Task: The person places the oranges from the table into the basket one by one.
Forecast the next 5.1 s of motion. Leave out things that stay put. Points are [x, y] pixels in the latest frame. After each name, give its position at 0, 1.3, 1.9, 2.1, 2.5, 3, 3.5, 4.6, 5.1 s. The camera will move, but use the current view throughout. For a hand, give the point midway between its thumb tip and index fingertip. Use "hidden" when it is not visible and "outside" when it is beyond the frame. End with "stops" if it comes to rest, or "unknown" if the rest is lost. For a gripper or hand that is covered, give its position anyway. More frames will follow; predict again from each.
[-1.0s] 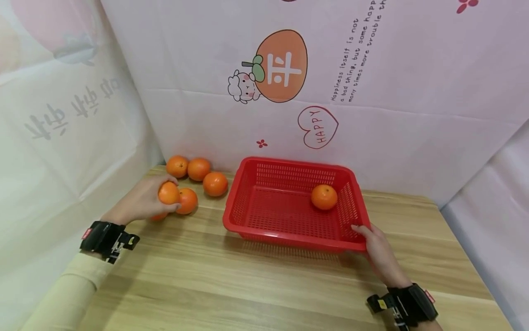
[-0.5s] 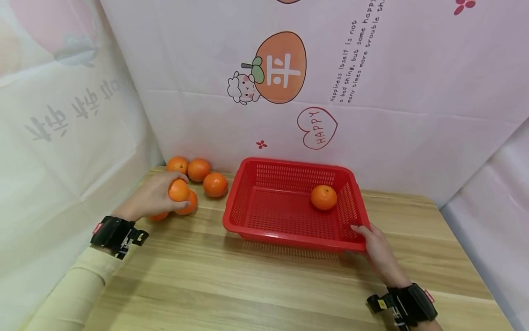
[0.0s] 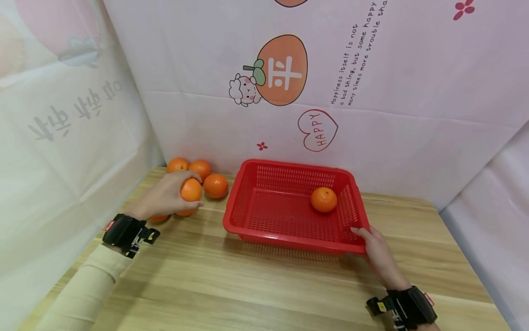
orange: [190, 190] [226, 192] [243, 190] [247, 188] [256, 188] [273, 188] [286, 190] [315, 207] [326, 220]
left hand: [206, 195] [241, 197] [257, 195] [262, 195] [271, 194] [287, 195] [299, 196] [328, 213] [336, 228]

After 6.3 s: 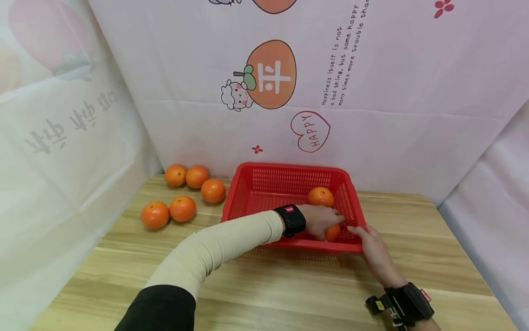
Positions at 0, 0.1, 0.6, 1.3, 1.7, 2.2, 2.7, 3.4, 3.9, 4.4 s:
left hand: [342, 233] [341, 232] [344, 232] [344, 218] [340, 210] [321, 196] [296, 189] [259, 181] [229, 182] [203, 188]

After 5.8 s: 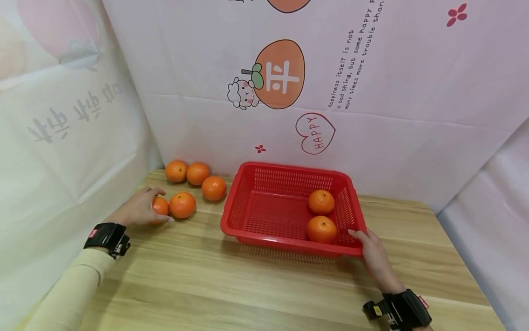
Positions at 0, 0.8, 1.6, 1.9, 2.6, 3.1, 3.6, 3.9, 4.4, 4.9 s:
orange: [158, 210] [160, 208] [161, 208] [161, 208] [160, 209] [158, 206] [158, 203] [156, 202] [156, 200] [156, 197]

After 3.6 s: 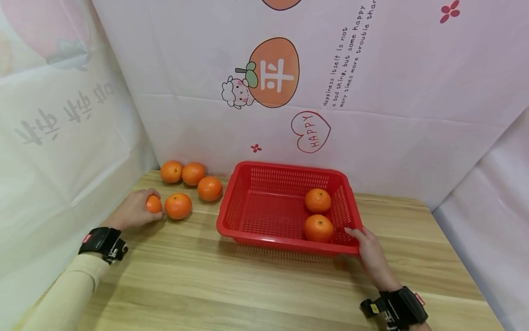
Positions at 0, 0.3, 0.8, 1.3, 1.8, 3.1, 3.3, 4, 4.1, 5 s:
orange: [152, 204] [150, 203] [150, 201] [150, 198] [159, 194] [200, 185] [206, 184] [229, 190] [230, 189] [256, 192]
left hand: [166, 207] [165, 205] [164, 203] [165, 200] [183, 195] [216, 189] [221, 190] [245, 194] [247, 195] [271, 198]

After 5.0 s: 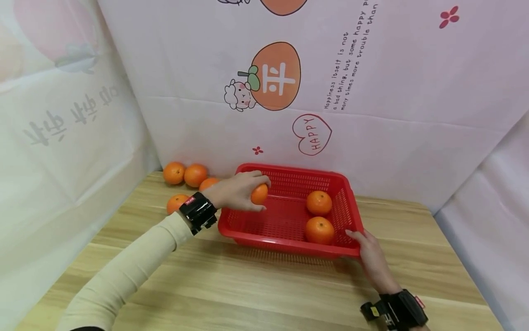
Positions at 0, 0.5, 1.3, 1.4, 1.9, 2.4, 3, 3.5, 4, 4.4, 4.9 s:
orange: [258, 193] [266, 192] [281, 188] [283, 188] [294, 192] [300, 196] [297, 199] [296, 199] stops
left hand: [272, 200] [280, 199] [294, 194] [296, 194] [307, 198] [311, 200] stops

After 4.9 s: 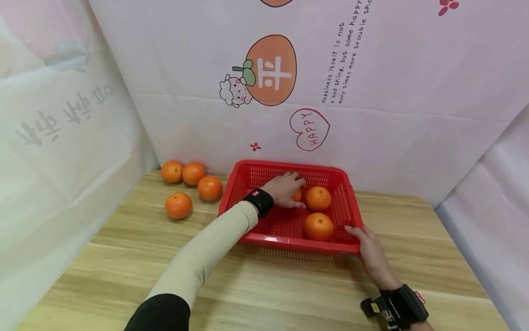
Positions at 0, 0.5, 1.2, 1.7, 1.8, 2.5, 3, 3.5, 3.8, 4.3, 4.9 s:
left hand: [310, 197] [312, 195] [317, 190] [318, 180] [317, 179] [295, 177] [278, 180] [246, 176] [230, 174] [209, 179] [195, 193]

